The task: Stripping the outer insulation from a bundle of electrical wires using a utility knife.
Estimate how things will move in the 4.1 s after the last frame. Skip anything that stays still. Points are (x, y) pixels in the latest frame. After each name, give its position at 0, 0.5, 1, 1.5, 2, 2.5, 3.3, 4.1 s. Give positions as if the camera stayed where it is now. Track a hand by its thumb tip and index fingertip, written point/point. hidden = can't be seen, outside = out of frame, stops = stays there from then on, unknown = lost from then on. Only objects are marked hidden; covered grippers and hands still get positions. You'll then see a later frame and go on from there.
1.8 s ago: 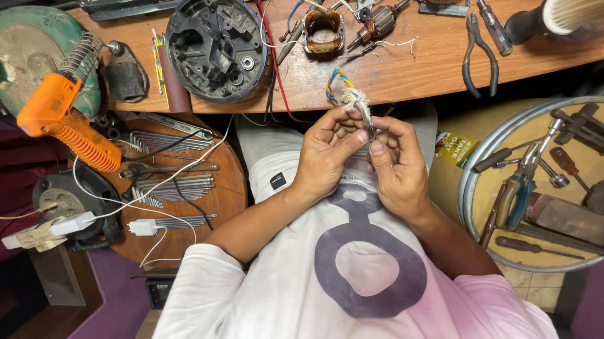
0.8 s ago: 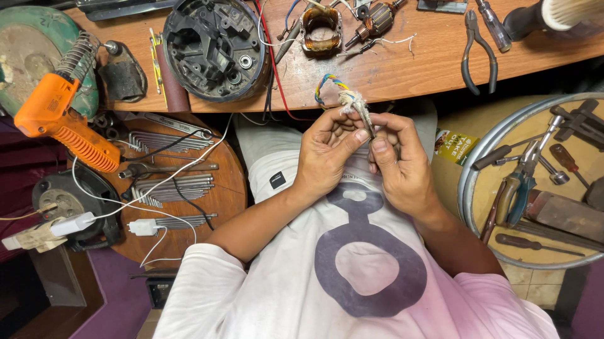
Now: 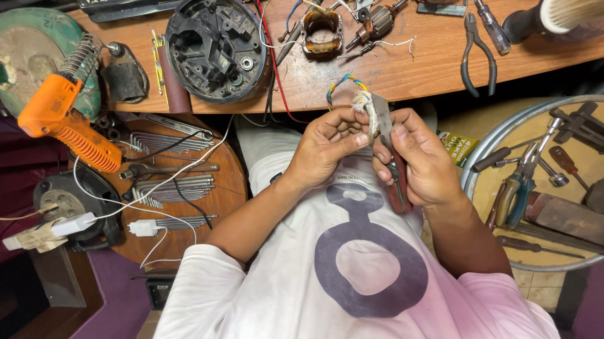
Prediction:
red-handled utility knife: (392, 155) (375, 133) (393, 155) (413, 125) (406, 124) (415, 125) (385, 141) (436, 100)
left hand: (366, 137)/(365, 118) (369, 138)/(365, 117) (367, 140)/(368, 120) (369, 139)/(366, 129) (364, 131)/(358, 121) (355, 112)/(360, 112) (350, 125)/(349, 111) (358, 132)/(353, 109)
right hand: (397, 127)/(381, 122) (384, 138)/(381, 119) (399, 125)/(383, 122) (374, 126)/(382, 113) (370, 121)/(369, 121) (386, 121)/(386, 114) (382, 142)/(377, 109) (437, 99)/(453, 60)

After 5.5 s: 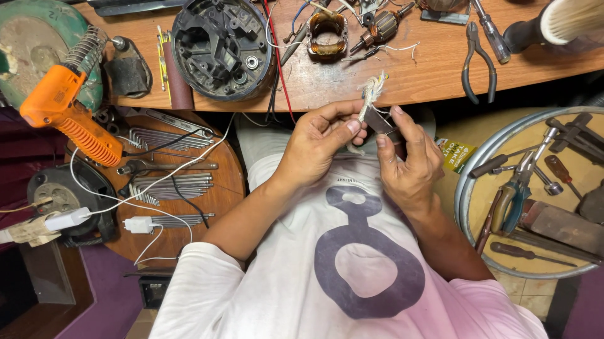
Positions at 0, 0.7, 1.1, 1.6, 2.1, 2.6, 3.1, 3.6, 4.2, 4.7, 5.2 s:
frayed multicolored wire bundle: (370, 97) (356, 97) (359, 94) (365, 95) (372, 106) (367, 101) (372, 99) (364, 91) (355, 89) (356, 93) (344, 98)
red-handled utility knife: (392, 133) (394, 140) (382, 143) (390, 138) (413, 135) (398, 152) (377, 147) (381, 147) (379, 147) (400, 138) (378, 143)
left hand: (360, 123)/(365, 106) (347, 127)/(350, 109) (355, 127)/(355, 108) (361, 129)/(362, 113) (352, 128)/(362, 116) (345, 124)/(356, 109) (356, 131)/(365, 107) (353, 120)/(359, 102) (363, 128)/(355, 101) (364, 133)/(358, 113) (361, 134)/(353, 116)
right hand: (382, 135)/(395, 108) (387, 144)/(402, 103) (377, 145)/(380, 123) (380, 139)/(391, 119) (391, 134)/(420, 107) (405, 141)/(400, 141) (371, 159)/(381, 136) (378, 157)/(387, 131) (381, 150)/(373, 122) (399, 145)/(390, 115) (381, 152)/(370, 127)

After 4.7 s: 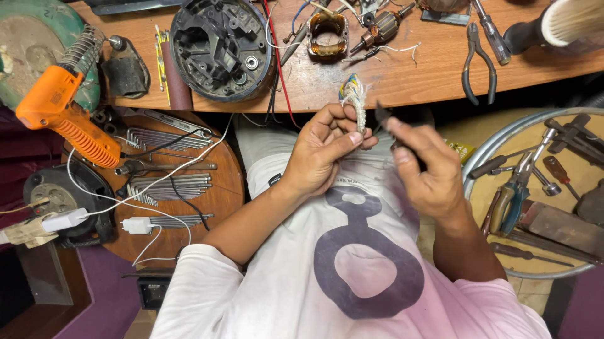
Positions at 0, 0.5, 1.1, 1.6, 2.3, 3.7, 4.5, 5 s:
frayed multicolored wire bundle: (356, 96) (344, 100) (369, 109) (357, 115) (366, 109) (378, 112) (377, 120) (378, 119)
red-handled utility knife: (400, 141) (378, 146) (417, 141) (452, 133) (379, 154) (397, 134) (412, 131) (430, 135)
left hand: (364, 136)/(358, 115) (361, 137)/(353, 119) (349, 139)/(357, 124) (334, 133)/(346, 122) (361, 138)/(364, 124) (365, 137)/(368, 123) (367, 142)/(359, 121) (367, 132)/(355, 120)
right hand: (399, 148)/(390, 119) (381, 155)/(370, 131) (403, 148)/(396, 133) (454, 137)/(453, 111) (377, 153)/(378, 124) (380, 134)/(392, 118) (382, 130)/(400, 120) (395, 129)/(415, 116)

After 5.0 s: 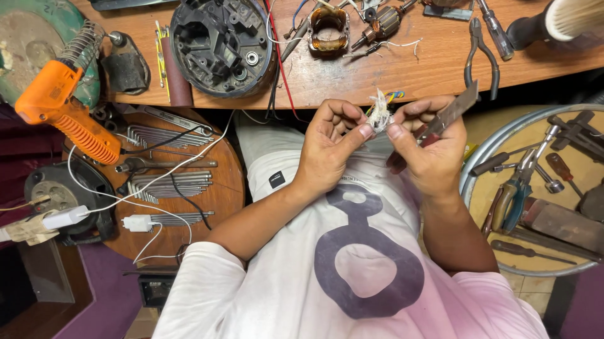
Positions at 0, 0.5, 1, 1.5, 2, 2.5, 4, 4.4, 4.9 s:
frayed multicolored wire bundle: (379, 114) (389, 119) (375, 109) (382, 102) (379, 104) (379, 104) (381, 103) (375, 102) (373, 101)
red-handled utility knife: (431, 130) (423, 126) (435, 131) (384, 159) (392, 142) (403, 136) (370, 172) (396, 141) (402, 138)
left hand: (368, 127)/(356, 115) (373, 133)/(379, 128) (362, 124)/(364, 116) (369, 121)/(368, 109) (373, 129)/(371, 119) (374, 130)/(370, 122) (370, 122)/(372, 108) (364, 122)/(361, 117) (363, 124)/(362, 120)
right hand: (396, 124)/(416, 110) (389, 139)/(409, 116) (401, 136)/(406, 125) (351, 160)/(357, 159) (374, 126)/(373, 126) (380, 118)/(383, 117) (343, 190)/(344, 153) (393, 145)/(388, 125) (392, 137)/(388, 119)

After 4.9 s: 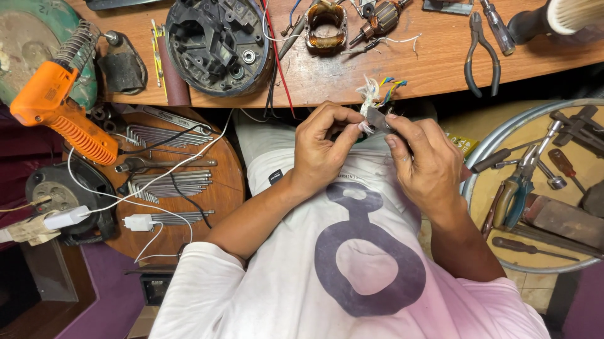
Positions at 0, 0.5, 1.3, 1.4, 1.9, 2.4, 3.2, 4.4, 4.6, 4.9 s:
frayed multicolored wire bundle: (371, 99) (362, 104) (359, 107) (359, 106) (360, 100) (366, 105) (359, 110) (365, 104) (362, 102) (362, 100)
red-handled utility knife: (401, 137) (401, 133) (389, 132) (388, 135) (398, 141) (399, 133) (416, 126) (399, 124) (387, 134) (389, 136)
left hand: (361, 123)/(360, 118) (366, 118)/(344, 120) (346, 112)/(354, 110) (347, 112)/(355, 110) (358, 125)/(356, 111) (368, 135)/(361, 115) (361, 124)/(353, 117) (350, 107)/(353, 107) stops
right hand: (390, 136)/(387, 117) (385, 130)/(391, 116) (386, 133)/(388, 114) (384, 136)/(383, 118) (388, 142)/(388, 121) (386, 133)/(395, 112) (390, 125)/(391, 110) (406, 124)/(410, 94) (388, 139)/(382, 120) (386, 140)/(379, 123)

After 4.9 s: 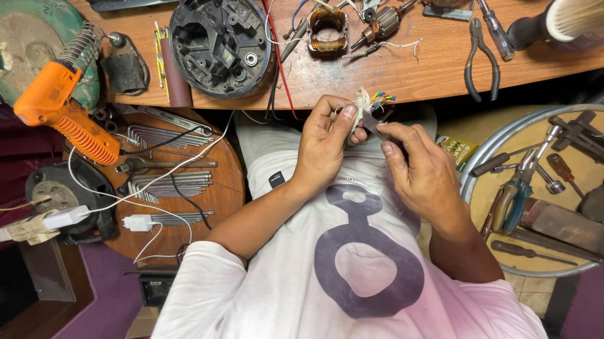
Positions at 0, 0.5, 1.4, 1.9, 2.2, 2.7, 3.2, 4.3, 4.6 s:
frayed multicolored wire bundle: (363, 104) (365, 117) (370, 110) (370, 114) (367, 117) (364, 115) (377, 116) stops
red-handled utility knife: (390, 139) (415, 117) (415, 124) (408, 128) (399, 135) (386, 171) (411, 118) (416, 113) (418, 116)
left hand: (350, 109)/(354, 109) (368, 131)/(351, 127) (352, 114)/(354, 111) (355, 117)/(357, 111) (354, 117)/(356, 113) (347, 110)/(350, 105) (363, 129)/(365, 125) (380, 136)/(382, 117) (376, 137)/(371, 123)
right hand: (387, 144)/(380, 127) (414, 118)/(410, 102) (378, 123)/(388, 104) (370, 124)/(379, 106) (371, 138)/(368, 139) (349, 179)/(350, 173) (381, 104)/(383, 112) (393, 97)/(388, 99) (383, 118)/(389, 92)

